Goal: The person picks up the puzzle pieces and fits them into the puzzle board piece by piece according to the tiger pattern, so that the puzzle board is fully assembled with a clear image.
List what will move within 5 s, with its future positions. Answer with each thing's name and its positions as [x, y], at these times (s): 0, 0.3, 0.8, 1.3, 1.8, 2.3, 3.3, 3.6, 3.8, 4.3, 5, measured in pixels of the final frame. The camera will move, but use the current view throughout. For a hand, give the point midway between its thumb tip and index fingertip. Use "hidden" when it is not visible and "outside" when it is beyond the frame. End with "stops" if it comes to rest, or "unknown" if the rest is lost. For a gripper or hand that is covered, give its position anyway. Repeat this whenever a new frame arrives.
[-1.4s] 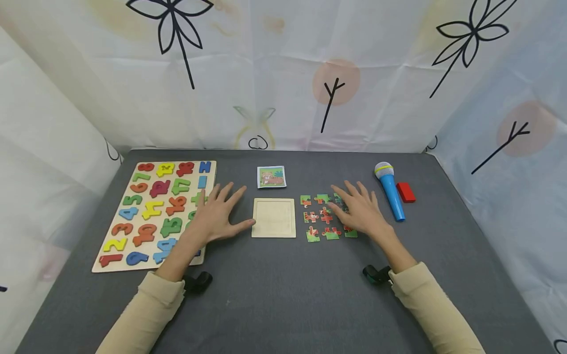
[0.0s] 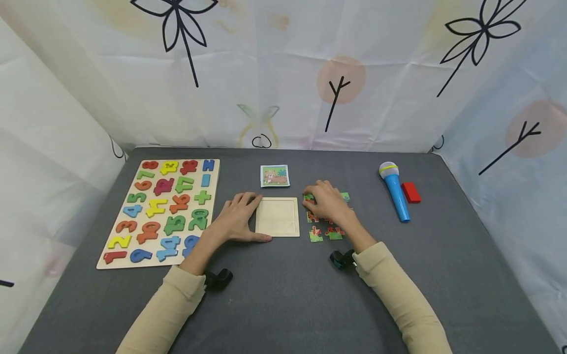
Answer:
green and orange corner puzzle piece: [309, 199] [308, 198] [284, 201] [267, 204] stops
right hand: [301, 201] [299, 200] [275, 204] [259, 207] [263, 207] [262, 207] [296, 195] [313, 197] [318, 199] stops

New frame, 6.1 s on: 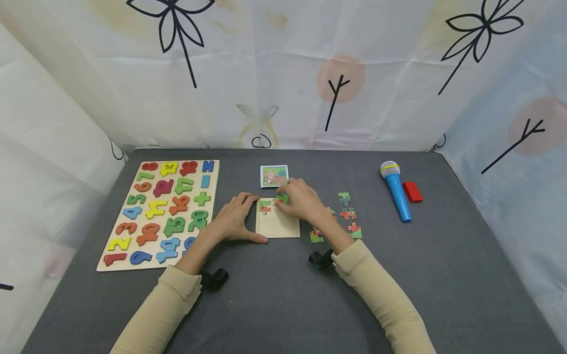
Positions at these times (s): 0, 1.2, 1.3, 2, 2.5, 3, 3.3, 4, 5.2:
green corner puzzle piece: [344, 198] [344, 198] [344, 198] [344, 198] [344, 198] [344, 196] [344, 197] [344, 198] [294, 200]
right hand: [274, 200] [268, 208] [268, 208] [293, 198] [330, 197] [339, 199] [338, 200] [337, 199] [286, 203]

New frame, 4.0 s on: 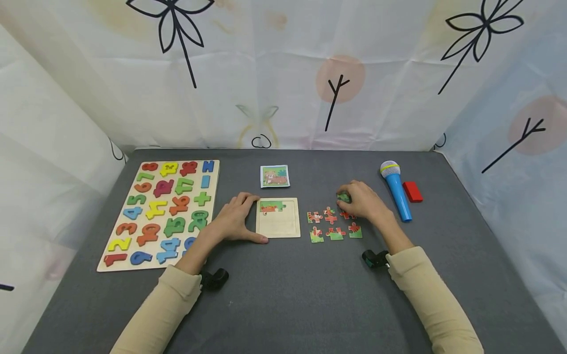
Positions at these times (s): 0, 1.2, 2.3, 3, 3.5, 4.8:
green corner puzzle piece: [344, 198] [295, 200] [290, 204] stops
right hand: [337, 199] [286, 203] [283, 207] [282, 208] [288, 206] [308, 220]

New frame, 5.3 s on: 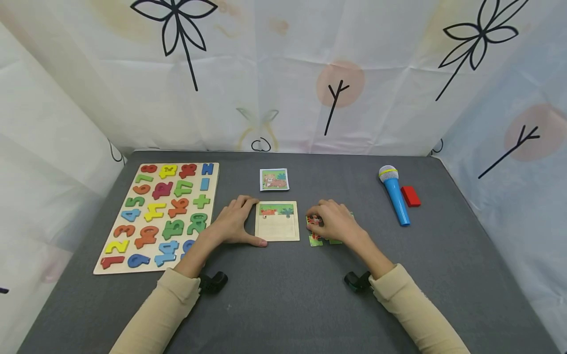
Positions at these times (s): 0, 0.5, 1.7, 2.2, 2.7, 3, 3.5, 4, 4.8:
orange tiger face puzzle piece: [315, 220] [314, 221] [273, 217] [266, 218] stops
right hand: [306, 224] [306, 223] [266, 222] [258, 221] [259, 220] [263, 222] [265, 221] [293, 217] [322, 220]

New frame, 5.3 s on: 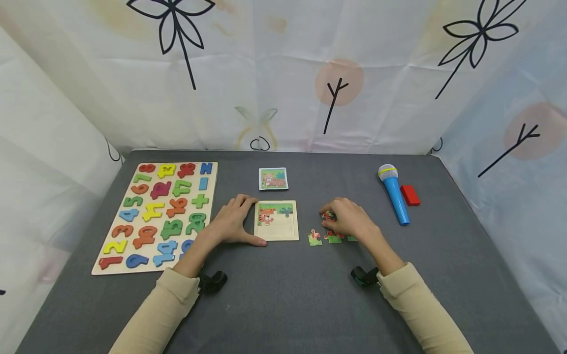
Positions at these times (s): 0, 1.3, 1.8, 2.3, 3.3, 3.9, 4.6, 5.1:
orange tiger body puzzle piece: [328, 217] [288, 215] [275, 217] stops
right hand: [321, 220] [279, 221] [268, 221] [269, 221] [272, 222] [282, 218] [328, 213] [340, 218]

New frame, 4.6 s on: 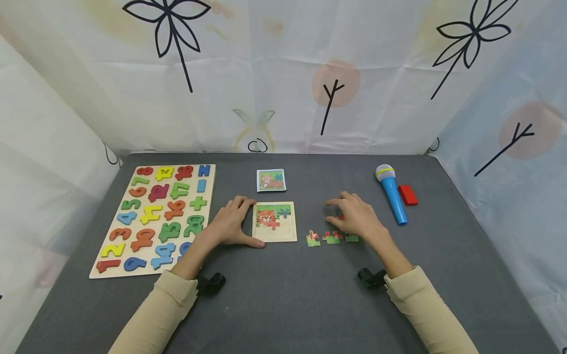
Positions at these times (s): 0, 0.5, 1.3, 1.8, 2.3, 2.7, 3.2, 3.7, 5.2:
orange and green edge puzzle piece: [341, 217] [345, 216] [342, 216] [333, 214] [314, 216] [298, 218] [283, 219] stops
right hand: [325, 214] [337, 218] [336, 218] [326, 216] [307, 218] [289, 220] [276, 223] [277, 222] [305, 230]

